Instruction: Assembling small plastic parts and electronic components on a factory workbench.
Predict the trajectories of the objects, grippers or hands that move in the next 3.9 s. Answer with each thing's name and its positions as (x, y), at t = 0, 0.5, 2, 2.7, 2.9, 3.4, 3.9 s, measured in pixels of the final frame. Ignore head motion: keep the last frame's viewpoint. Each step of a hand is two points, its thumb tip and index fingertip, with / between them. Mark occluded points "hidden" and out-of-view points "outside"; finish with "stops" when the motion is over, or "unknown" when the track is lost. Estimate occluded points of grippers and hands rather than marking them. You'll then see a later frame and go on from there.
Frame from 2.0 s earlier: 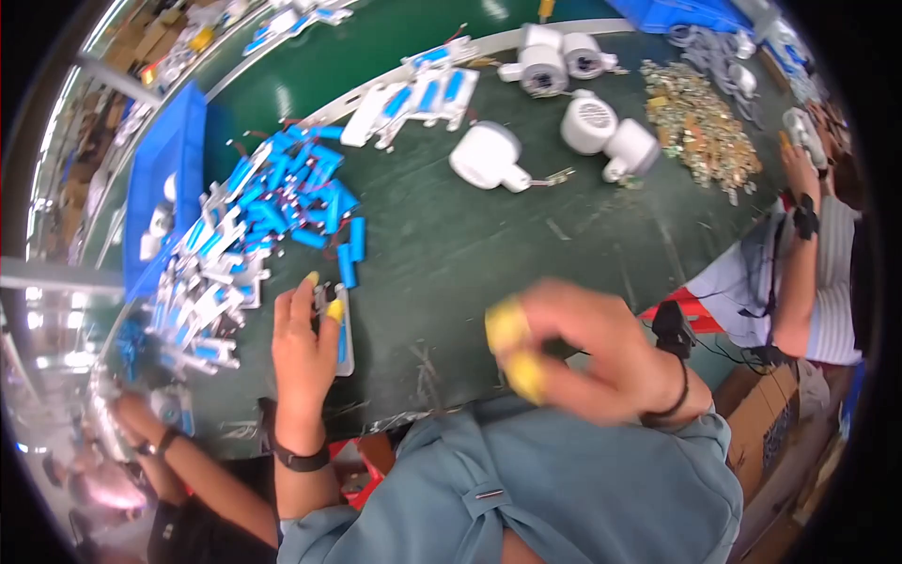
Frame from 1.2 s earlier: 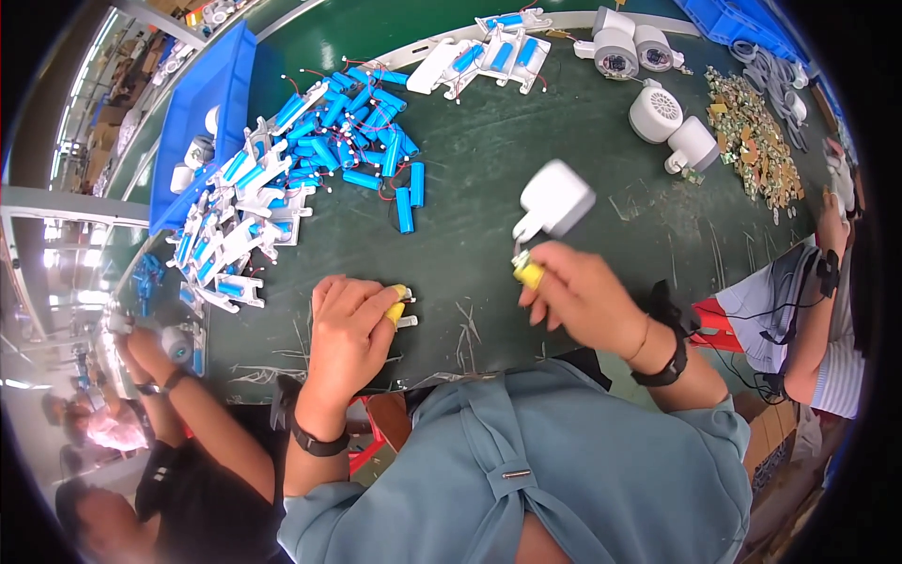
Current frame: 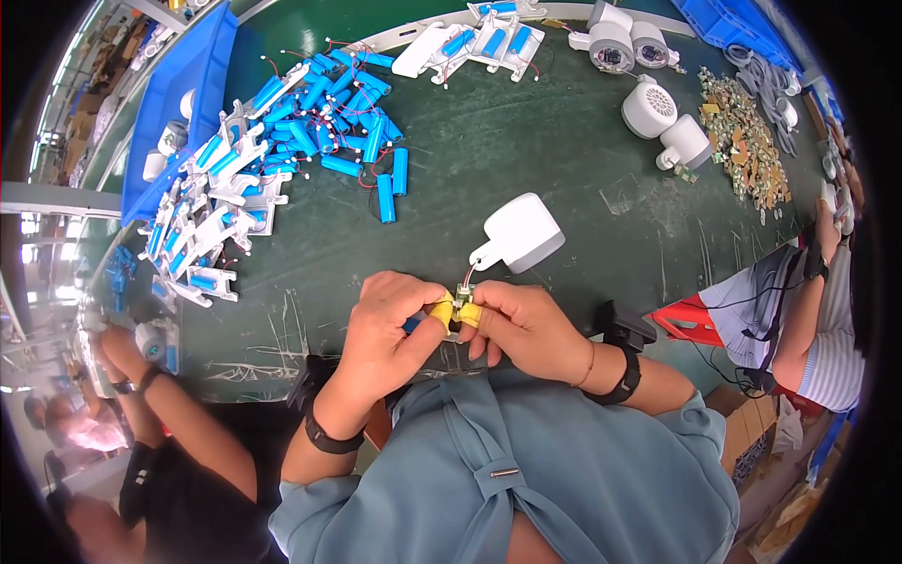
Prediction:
white fan head with wired circuit board: (523, 233) (528, 231) (524, 228) (505, 234) (392, 285) (271, 311) (176, 332)
white holder with blue battery: (416, 324) (381, 313) (459, 309) (455, 322) (334, 345) (245, 360) (182, 369)
white fan head with wired circuit board: (685, 142) (685, 142) (685, 142) (685, 142) (685, 142) (685, 138) (573, 203)
white holder with blue battery: (207, 282) (207, 282) (207, 282) (207, 282) (207, 282) (207, 282) (309, 234)
left hand: (431, 317)/(441, 303) (442, 323)/(449, 299) (435, 301)/(434, 283) (406, 305)/(405, 288) (307, 328)/(311, 315) (197, 314)/(183, 300) (349, 284)/(348, 253)

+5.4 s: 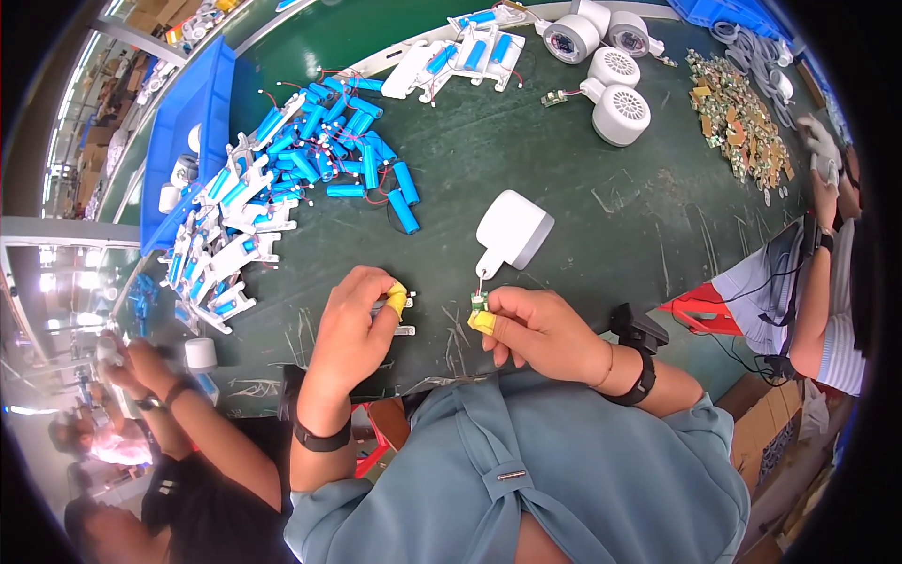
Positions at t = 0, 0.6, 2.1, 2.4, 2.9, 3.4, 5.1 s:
white fan head with wired circuit board: (514, 230) (511, 234) (508, 234) (509, 234) (501, 234) (486, 242) (188, 355)
white holder with blue battery: (386, 310) (420, 328) (378, 337) (417, 331) (418, 329) (408, 328) (203, 386)
left hand: (387, 307)/(395, 287) (434, 330)/(442, 303) (448, 330)/(450, 313) (439, 323)/(439, 296) (445, 317)/(442, 299) (422, 317)/(418, 300) (318, 345)/(308, 326)
right hand: (489, 322)/(478, 327) (484, 323)/(467, 323) (475, 317)/(469, 307) (468, 323)/(474, 313) (457, 326)/(473, 319) (475, 330)/(476, 320) (611, 345)/(608, 355)

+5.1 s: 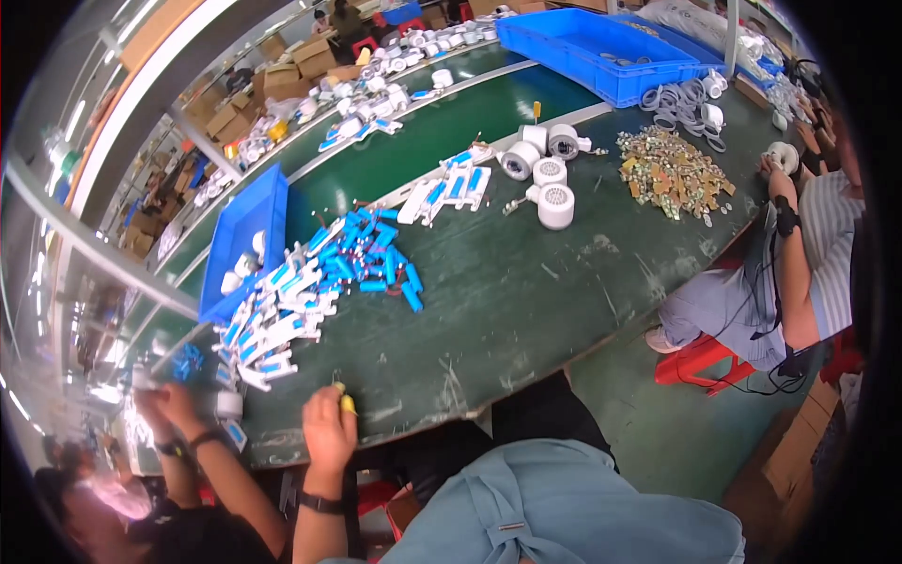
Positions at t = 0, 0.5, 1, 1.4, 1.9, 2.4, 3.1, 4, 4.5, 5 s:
white fan head with wired circuit board: (555, 206) (555, 206) (555, 206) (555, 206) (556, 208) (546, 221) (527, 247) (520, 255) (513, 268) (513, 274)
white holder with blue battery: (461, 158) (461, 158) (461, 158) (461, 158) (462, 163) (436, 268) (446, 270) (442, 333) stops
white holder with blue battery: (475, 183) (475, 183) (475, 183) (475, 183) (472, 196) (455, 287) (454, 300) stops
white holder with blue battery: (434, 195) (434, 195) (434, 195) (434, 195) (409, 229) (384, 267) stops
white plastic handle cover: (414, 202) (414, 202) (414, 202) (414, 202) (411, 209) (394, 250) (413, 247) stops
left hand: (345, 406)/(338, 387) (403, 430)/(404, 402) (402, 399)/(400, 376) (396, 380)/(396, 359) (471, 194)/(463, 166) (431, 323)/(433, 287) (444, 275)/(452, 268) (480, 351)/(481, 337) (478, 362)/(485, 354) (481, 362)/(481, 343)
right hand: (621, 422)/(620, 432) (601, 422)/(604, 429) (600, 411)/(602, 414) (562, 358)/(559, 350) (509, 216)/(504, 217) (520, 273)/(504, 280) (517, 312)/(504, 316) (511, 326)/(498, 335) (506, 331)/(492, 343) (509, 347)/(503, 361)

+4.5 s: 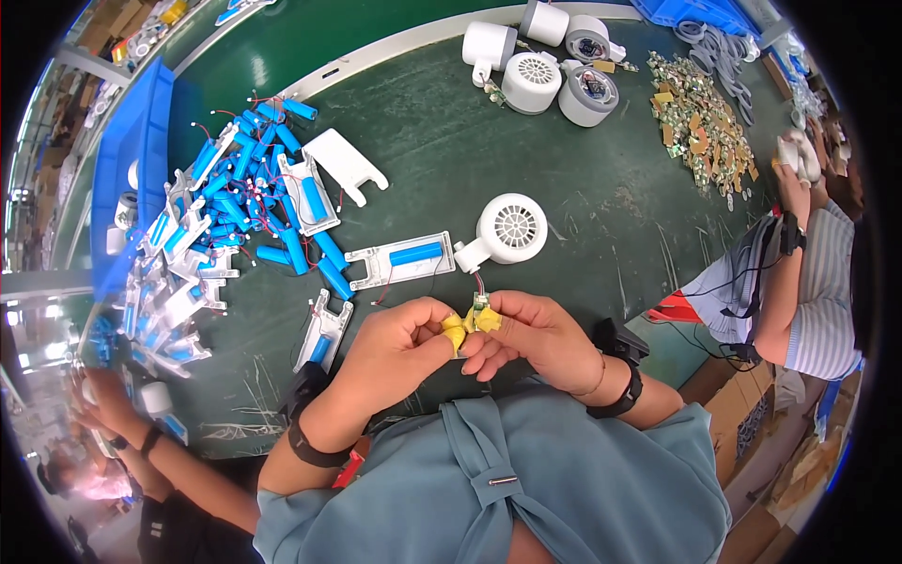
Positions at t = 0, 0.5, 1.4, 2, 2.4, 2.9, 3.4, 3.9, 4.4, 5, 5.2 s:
white fan head with wired circuit board: (512, 228) (508, 233) (503, 243) (503, 248) (499, 244) (500, 241) (501, 241) (500, 240) (502, 241) (529, 281) (519, 299)
white holder with blue battery: (400, 323) (403, 323) (405, 322) (412, 326) (413, 326) (404, 330) (412, 322) (398, 320) (396, 319) (492, 348) (475, 352)
left hand: (443, 341)/(451, 328) (448, 346)/(451, 329) (448, 357)/(460, 339) (447, 359)/(460, 351) (447, 355)/(457, 342) (445, 356)/(451, 335) (445, 355)/(453, 333) (456, 348)/(453, 328) (457, 349)/(452, 327) (467, 331)/(478, 324) (412, 335)/(441, 330)
right hand: (488, 316)/(466, 326) (490, 335)/(481, 353) (489, 346)/(492, 370) (493, 348)/(494, 374) (483, 346)/(482, 370) (477, 348)/(485, 351) (475, 346)/(480, 348) (468, 357)/(481, 348) (466, 359)/(481, 351) (496, 360)/(486, 349) (491, 366)/(480, 355)

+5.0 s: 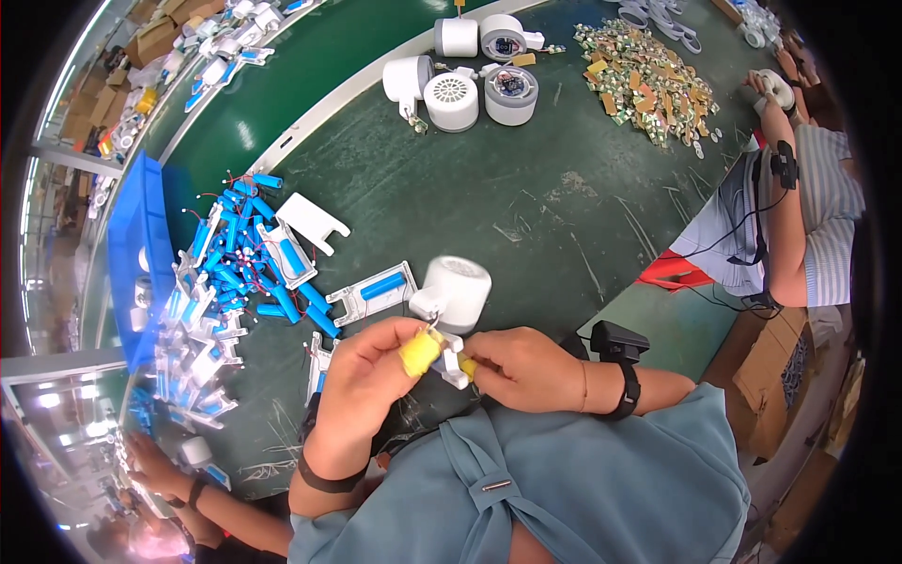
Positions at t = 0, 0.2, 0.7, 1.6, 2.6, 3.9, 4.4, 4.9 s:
white fan head with wired circuit board: (455, 292) (432, 311) (155, 421) hidden hidden hidden hidden hidden
white fan head with wired circuit board: (407, 78) (407, 78) (407, 78) (407, 78) (422, 333) (429, 280) stops
white holder with blue battery: (443, 358) (417, 364) hidden hidden hidden hidden hidden hidden
white holder with blue battery: (318, 371) (318, 371) (318, 371) (324, 378) (352, 386) (392, 397) (374, 399) (357, 401)
left hand: (426, 347)/(441, 339) (368, 359)/(402, 350) (156, 434)/(162, 429) (329, 375)/(322, 363) (355, 388)/(357, 371) (416, 391)/(415, 371) (409, 389)/(408, 369) (412, 386)/(409, 370)
right hand: (477, 368)/(467, 360) (471, 375)/(462, 367) (488, 360)/(470, 358) (424, 187)/(429, 188) (475, 358)/(463, 368) (450, 375)/(441, 382) (446, 370)/(438, 375) (444, 369)/(436, 375)

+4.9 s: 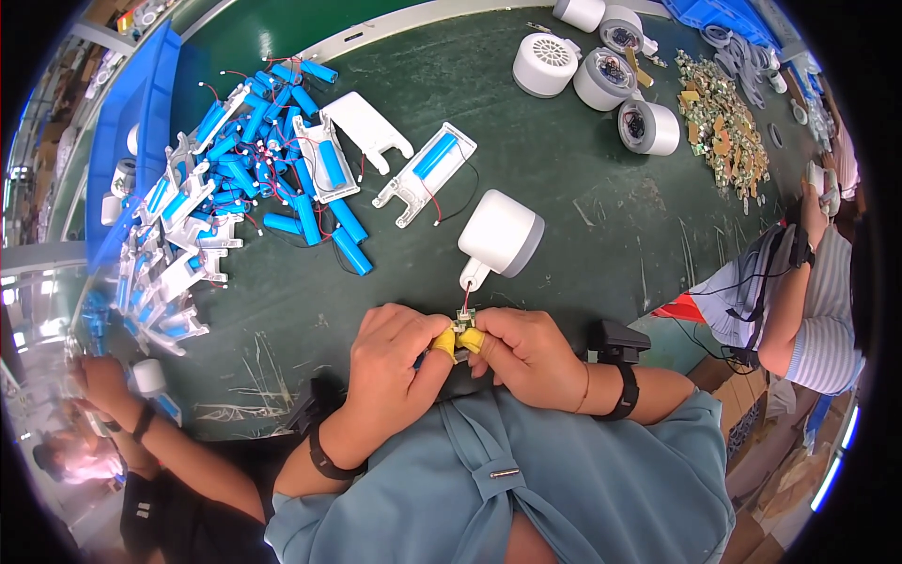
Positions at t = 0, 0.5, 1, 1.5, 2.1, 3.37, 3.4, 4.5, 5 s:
white fan head with wired circuit board: (500, 234) (499, 235) (506, 230) (502, 230) (488, 229) (485, 264) (485, 265) (496, 270) (498, 264)
white holder with blue battery: (389, 360) (367, 360) (424, 352) (410, 345) (407, 341) (436, 356) (437, 356) (395, 351) (397, 348)
left hand: (440, 350)/(444, 331) (442, 355)/(453, 329) (436, 347)/(444, 316) (442, 334)/(442, 316) (419, 329)/(422, 314) (420, 351)/(431, 323) (420, 351)/(431, 323) (384, 348)/(382, 309) (385, 334)/(390, 295)
right hand: (479, 338)/(466, 343) (477, 338)/(471, 340) (469, 341)/(468, 338) (452, 347)/(463, 342) (472, 340)/(476, 334) (477, 315)/(508, 237) (476, 313)/(505, 236) (471, 314)/(505, 227) (473, 307)/(510, 223)

